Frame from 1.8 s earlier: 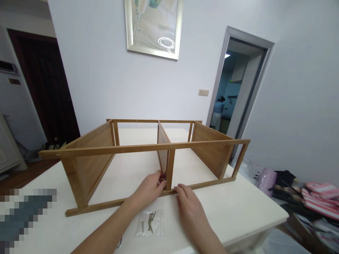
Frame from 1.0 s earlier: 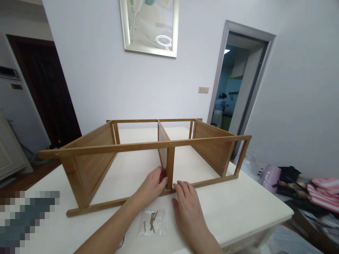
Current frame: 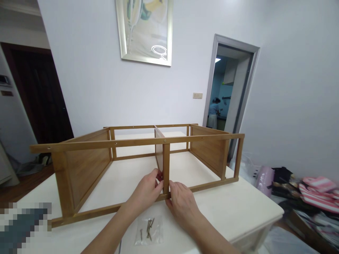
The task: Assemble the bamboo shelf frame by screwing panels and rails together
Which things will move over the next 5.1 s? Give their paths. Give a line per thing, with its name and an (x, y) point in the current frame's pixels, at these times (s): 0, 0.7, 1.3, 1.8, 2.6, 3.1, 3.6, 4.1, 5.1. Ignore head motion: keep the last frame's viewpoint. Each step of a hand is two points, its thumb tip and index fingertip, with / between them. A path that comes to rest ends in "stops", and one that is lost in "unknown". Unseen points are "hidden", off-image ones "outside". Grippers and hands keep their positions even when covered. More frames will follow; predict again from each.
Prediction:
bamboo shelf frame: (161, 155) (161, 157) (160, 154) (160, 150) (159, 150) (159, 149) (158, 148) stops
metal screw: hidden hidden hidden hidden hidden hidden (169, 202) (171, 185) (170, 187)
left hand: (163, 179)/(164, 178) (165, 202)/(162, 206) (163, 188)/(163, 181) (162, 178)/(163, 174) (160, 178)/(161, 175) (161, 178)/(161, 176) (160, 177)/(159, 175) (158, 177)/(158, 174) (156, 178)/(157, 173)
right hand: (172, 194)/(166, 182) (173, 193)/(166, 180) (172, 188)/(166, 174) (170, 183)/(166, 170) (163, 229)/(155, 224) (164, 227)/(157, 228) (174, 202)/(171, 198) (176, 184)/(174, 173) (175, 190)/(171, 188)

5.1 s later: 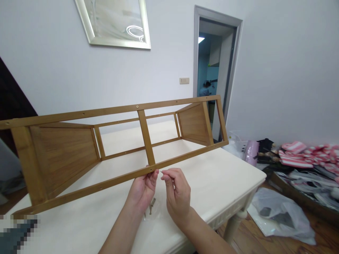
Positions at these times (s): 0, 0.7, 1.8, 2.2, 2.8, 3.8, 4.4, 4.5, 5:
metal screw: (162, 172) (158, 176) (155, 176) stops
right hand: (167, 174)/(162, 173) (164, 178)/(158, 175) (160, 177)/(154, 173) (159, 175)/(154, 172) (157, 174)/(155, 173) (158, 176)/(153, 173) (157, 176)/(153, 171) (157, 176)/(153, 172) (156, 175)/(156, 173)

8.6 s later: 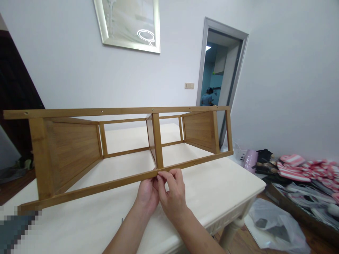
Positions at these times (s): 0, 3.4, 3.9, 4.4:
right hand: (162, 177)/(159, 172) (162, 177)/(160, 172) (162, 176)/(160, 174) (162, 203)/(158, 206)

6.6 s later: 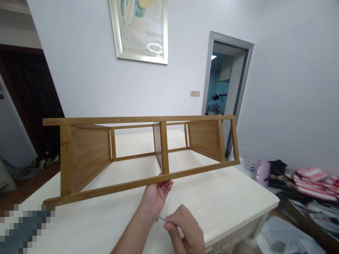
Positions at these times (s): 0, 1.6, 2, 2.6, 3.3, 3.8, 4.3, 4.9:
silver hex key: (162, 219) (167, 187) (167, 187) (168, 185) (168, 185) (168, 184) (169, 187) (169, 187)
left hand: (162, 173)/(163, 173) (165, 174)/(166, 179) stops
right hand: (168, 221)/(165, 222) (166, 196)/(160, 193) (171, 194)/(161, 193) (172, 193)/(166, 189) (173, 192)/(167, 187) (176, 196)/(167, 187) (175, 194)/(169, 186) (172, 195)/(172, 203)

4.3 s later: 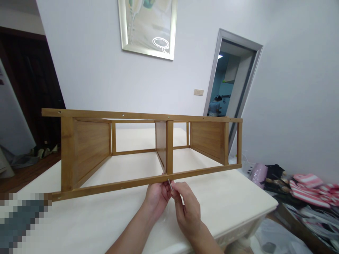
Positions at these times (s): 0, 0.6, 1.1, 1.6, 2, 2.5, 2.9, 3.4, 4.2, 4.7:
right hand: (176, 193)/(171, 186) (173, 195)/(173, 203) (175, 196)/(172, 189) (172, 197)/(169, 189) (170, 190)/(170, 192) (175, 185)/(173, 183) (174, 195)/(175, 187) (176, 193)/(175, 188) (172, 192)/(173, 201) (174, 193)/(174, 205)

